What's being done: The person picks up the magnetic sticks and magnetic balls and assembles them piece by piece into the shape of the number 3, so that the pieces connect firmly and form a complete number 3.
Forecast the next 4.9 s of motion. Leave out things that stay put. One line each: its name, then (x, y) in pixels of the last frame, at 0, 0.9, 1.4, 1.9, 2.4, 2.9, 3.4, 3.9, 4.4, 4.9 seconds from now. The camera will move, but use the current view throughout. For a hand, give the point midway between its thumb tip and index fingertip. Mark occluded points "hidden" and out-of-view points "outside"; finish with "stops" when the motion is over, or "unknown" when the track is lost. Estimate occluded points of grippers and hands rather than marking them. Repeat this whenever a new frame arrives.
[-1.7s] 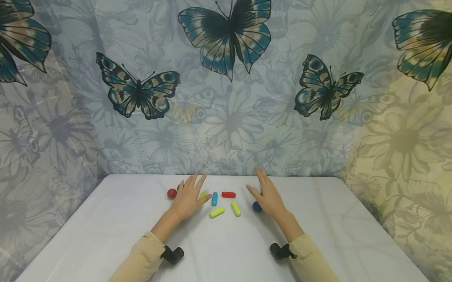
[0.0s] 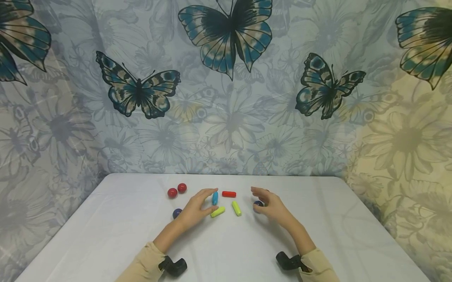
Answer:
yellow-green magnetic stick: (218, 211) (218, 211) (218, 211) (218, 212) (221, 214) (225, 220) stops
dark blue magnetic ball: (258, 205) (255, 207) (255, 206) (255, 206) (254, 206) (254, 205) (251, 202) (245, 203) (239, 207) (236, 211)
left hand: (224, 199) (225, 209) (225, 212) (225, 213) (228, 216) (233, 221) stops
right hand: (259, 198) (260, 206) (259, 208) (259, 207) (259, 207) (258, 206) (255, 202) (249, 203) (243, 207) (240, 212)

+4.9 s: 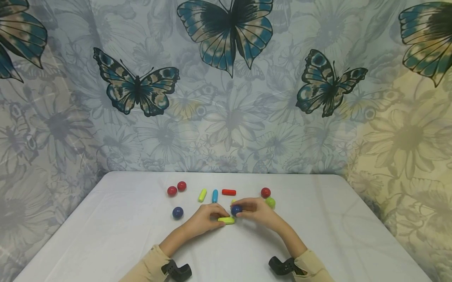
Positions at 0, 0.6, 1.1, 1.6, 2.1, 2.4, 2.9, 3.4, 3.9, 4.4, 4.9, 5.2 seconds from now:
left hand: (234, 222) (234, 222) (234, 222) (234, 221) (233, 220) (233, 220) (233, 220) (231, 215) (223, 210) (205, 207) (191, 208) (188, 210)

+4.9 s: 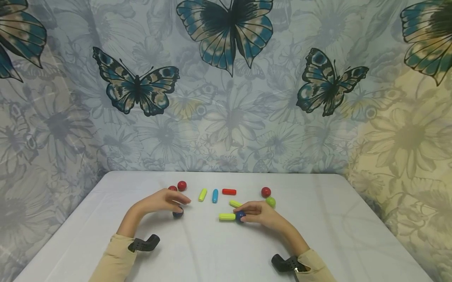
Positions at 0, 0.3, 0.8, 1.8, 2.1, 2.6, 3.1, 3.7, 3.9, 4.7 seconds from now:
dark blue magnetic ball: (178, 212) (178, 212) (179, 212) (190, 211) (195, 213) (202, 212) (208, 213) (213, 216) stops
left hand: (191, 208) (188, 210) (187, 212) (197, 212) (203, 212) (210, 212) (216, 213) (221, 215) stops

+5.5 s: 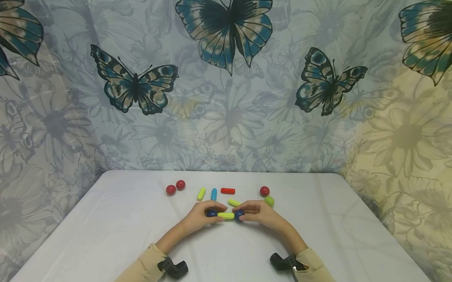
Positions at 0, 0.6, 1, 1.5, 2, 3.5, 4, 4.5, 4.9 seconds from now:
right hand: (243, 214) (243, 213) (245, 206) (247, 202) (247, 202) (243, 201) stops

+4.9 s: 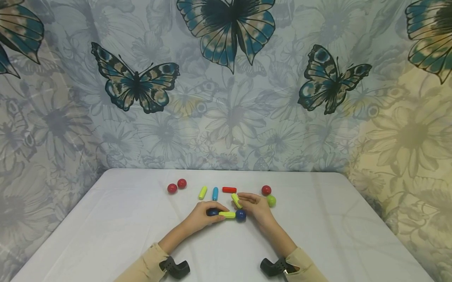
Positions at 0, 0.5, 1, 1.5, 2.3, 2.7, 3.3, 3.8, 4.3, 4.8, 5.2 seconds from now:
right hand: (245, 199) (245, 199) (244, 199) (244, 199) (247, 197) (250, 194) (260, 187) (267, 189) (273, 191) (273, 195) (270, 201)

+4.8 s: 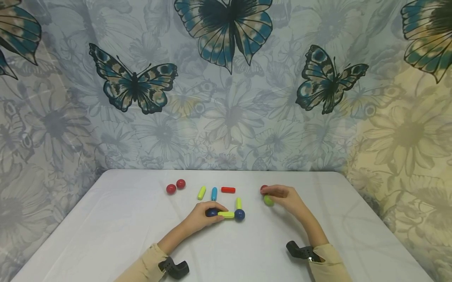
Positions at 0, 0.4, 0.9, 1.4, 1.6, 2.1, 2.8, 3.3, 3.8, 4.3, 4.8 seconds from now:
green magnetic ball: (268, 200) (266, 202) (264, 203) (258, 202) (255, 200) (251, 198) (246, 194) (243, 193) (241, 192) stops
left hand: (232, 216) (232, 215) (233, 213) (239, 211) (240, 211) (242, 215) stops
right hand: (271, 194) (268, 200) (267, 201) (262, 201) (260, 199) (256, 195) (250, 192) (249, 190) (247, 190) stops

